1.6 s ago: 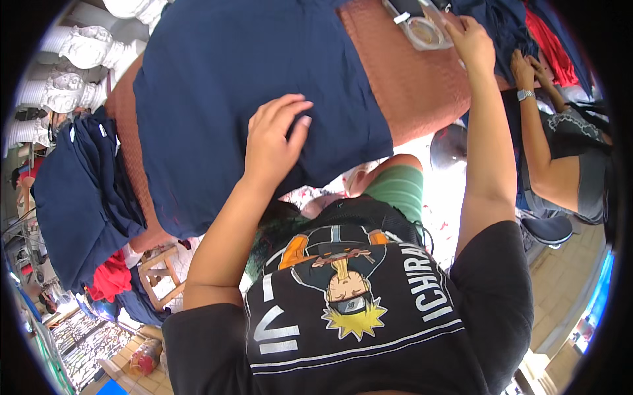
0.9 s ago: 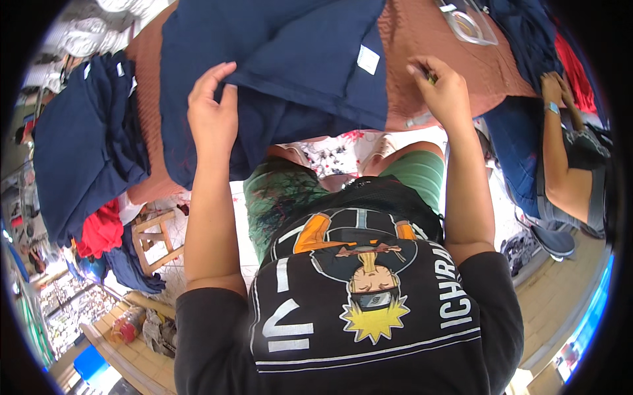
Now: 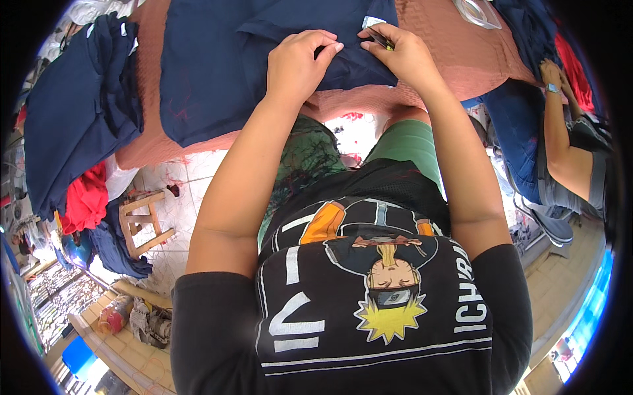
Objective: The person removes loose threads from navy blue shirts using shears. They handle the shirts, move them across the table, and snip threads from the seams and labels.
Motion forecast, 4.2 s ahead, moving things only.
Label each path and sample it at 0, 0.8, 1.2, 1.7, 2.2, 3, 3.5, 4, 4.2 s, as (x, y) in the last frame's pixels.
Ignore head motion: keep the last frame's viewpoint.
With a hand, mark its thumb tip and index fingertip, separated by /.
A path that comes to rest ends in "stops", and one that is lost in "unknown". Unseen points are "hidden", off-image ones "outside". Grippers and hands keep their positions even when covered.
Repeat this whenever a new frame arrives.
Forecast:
navy blue shirt: (262, 49) (271, 30) (273, 33) (273, 33) (277, 34) (282, 40) (280, 34) (279, 38) (278, 40)
thread snips with yellow-green handle: (382, 40) (371, 52) (373, 57) (372, 61) (392, 63) (388, 70) (374, 71) (380, 66) (382, 68)
left hand: (337, 49)/(332, 44) (343, 62)/(342, 49) (342, 52)/(339, 48) (352, 49)/(348, 47) (365, 84)/(362, 71) (358, 59)/(353, 55) (357, 65)/(349, 64) (353, 74)/(344, 63) (348, 78)/(341, 72)
right hand: (363, 46)/(364, 35) (369, 59)/(364, 47) (367, 62)/(362, 52) (365, 64)/(359, 52) (383, 67)/(380, 54) (380, 75)/(375, 63) (377, 77)/(371, 64) (371, 68)/(367, 55) (372, 69)/(369, 57)

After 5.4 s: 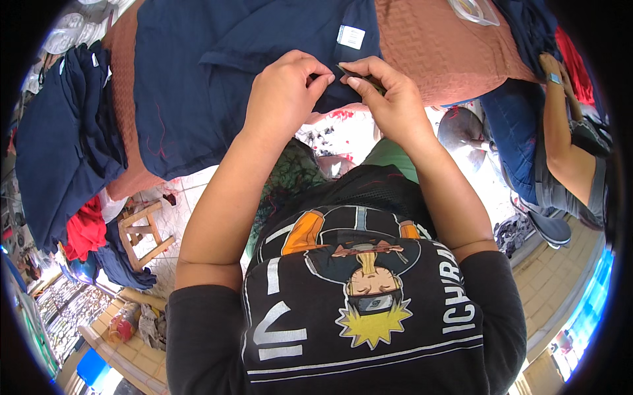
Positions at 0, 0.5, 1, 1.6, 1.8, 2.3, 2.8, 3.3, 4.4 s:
navy blue shirt: (242, 59) (240, 66) (231, 39) (226, 43) (241, 19) (254, 38) (234, 47) (229, 53) (230, 47)
thread snips with yellow-green handle: (362, 79) (351, 82) (388, 152) (378, 85) (437, 73) (411, 64) (383, 75) (364, 63) (362, 66)
left hand: (328, 80)/(322, 69) (333, 71)/(324, 74) (277, 75)/(275, 97) (290, 85)/(311, 56) (273, 69)/(288, 44) (260, 22)/(245, 15) (339, 80)/(328, 43) (344, 86)/(331, 36) (333, 46)/(326, 48)
right hand: (350, 80)/(345, 68) (344, 87)/(339, 74) (359, 171)/(332, 120) (379, 92)/(378, 73) (432, 78)/(428, 59) (392, 83)/(397, 78) (362, 80)/(362, 73) (344, 65)/(355, 56) (355, 75)/(352, 62)

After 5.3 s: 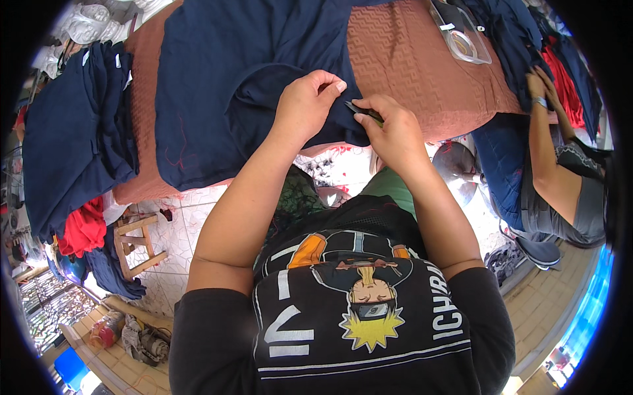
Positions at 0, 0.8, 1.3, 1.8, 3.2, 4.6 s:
navy blue shirt: (255, 79) (254, 75) (261, 51) (275, 59) (258, 17) (283, 40)
thread snips with yellow-green handle: (367, 113) (364, 108) (399, 84) (390, 66) (317, 65) (332, 95)
left hand: (342, 85)/(336, 87) (337, 80)/(337, 85) (243, 133)/(270, 123) (181, 46)/(181, 38) (265, 57)/(277, 36) (273, 76)/(274, 73)
right hand: (361, 116)/(361, 104) (358, 113)/(359, 100) (385, 89)/(388, 75) (356, 60)/(366, 53) (306, 69)/(294, 59) (323, 98)/(319, 87)

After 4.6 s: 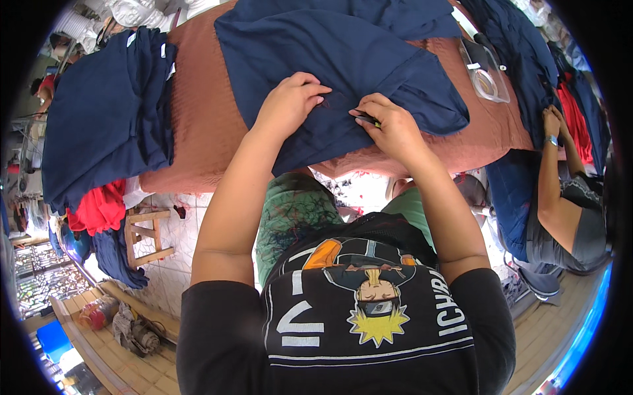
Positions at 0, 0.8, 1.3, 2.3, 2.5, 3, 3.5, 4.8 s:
navy blue shirt: (336, 64) (334, 64) (331, 66) (327, 59) (331, 69) (337, 56) (349, 41) (343, 50)
thread snips with yellow-green handle: (369, 119) (357, 102) (345, 101) (324, 101) (364, 90) (361, 104) (357, 105) (426, 94)
left hand: (318, 94)/(319, 91) (316, 107)/(314, 99) (323, 113)/(316, 112) (312, 101)/(313, 102) (280, 161)/(288, 166) (316, 158)/(313, 133) (296, 148)/(294, 136) (344, 343)/(402, 335)
right hand: (361, 122)/(359, 111) (351, 105)/(351, 90) (343, 105)/(341, 97) (332, 105)/(328, 99) (360, 95)/(359, 83) (360, 110)/(361, 96) (352, 112)/(354, 99) (419, 73)/(410, 58)

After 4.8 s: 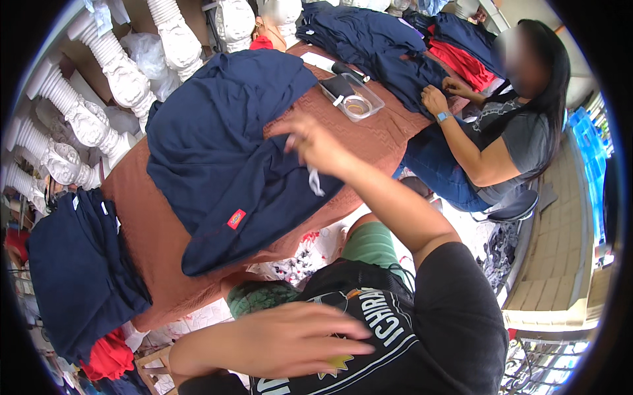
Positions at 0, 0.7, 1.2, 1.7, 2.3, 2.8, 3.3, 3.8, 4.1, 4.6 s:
navy blue shirt: (228, 158) (228, 158) (228, 158) (228, 158) (228, 158) (228, 158) (228, 158) (232, 187) stops
thread snips with yellow-green handle: (307, 158) (344, 62) (419, 111) (340, 22) (357, 121) (309, 142) (278, 155) (246, 208) stops
left hand: (328, 372)/(364, 346) (404, 366)/(419, 359) (298, 210)/(284, 188) unknown
right hand: (293, 146)/(280, 137) (330, 44)/(332, 27) (408, 87)/(402, 76) outside/(315, 1) (337, 109)/(326, 96) (297, 147)/(292, 147) (265, 166)/(258, 167) (243, 215)/(239, 204) (243, 217)/(239, 210) (243, 217)/(240, 211)

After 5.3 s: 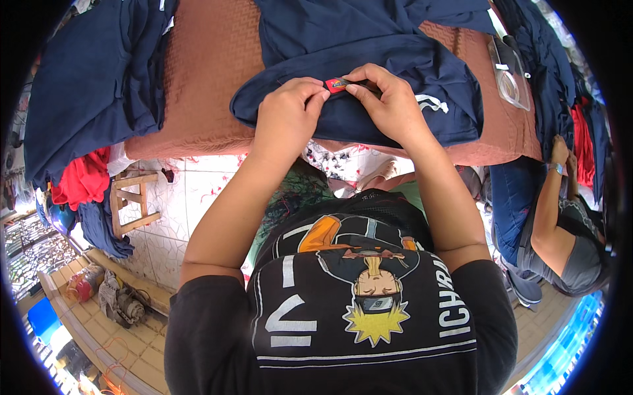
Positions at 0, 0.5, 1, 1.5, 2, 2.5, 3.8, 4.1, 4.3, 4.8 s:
navy blue shirt: (354, 49) (355, 49) (355, 43) (377, 33) (308, 2) (302, 1) (302, 49) (318, 41) (334, 21) (331, 19)
thread snips with yellow-green handle: (360, 85) (354, 90) (361, 76) (451, 56) (589, 125) outside (442, 93) (440, 103) (426, 98) (430, 95)
left hand: (325, 94)/(320, 87) (321, 85)/(313, 85) (276, 125)/(281, 121) (237, 87)/(218, 56) (63, 91)/(71, 89) (314, 116)/(297, 76) (401, 112)/(402, 100) (391, 123)/(389, 119) (382, 105)/(383, 97) (378, 114)/(377, 112)
right hand: (348, 87)/(350, 79) (348, 96)/(349, 84) (353, 80)/(355, 68) (438, 58)/(443, 44) (585, 104)/(580, 99) outside (426, 89)/(424, 89) (423, 98)/(421, 97) (414, 95)/(413, 92) (416, 94)/(416, 91)

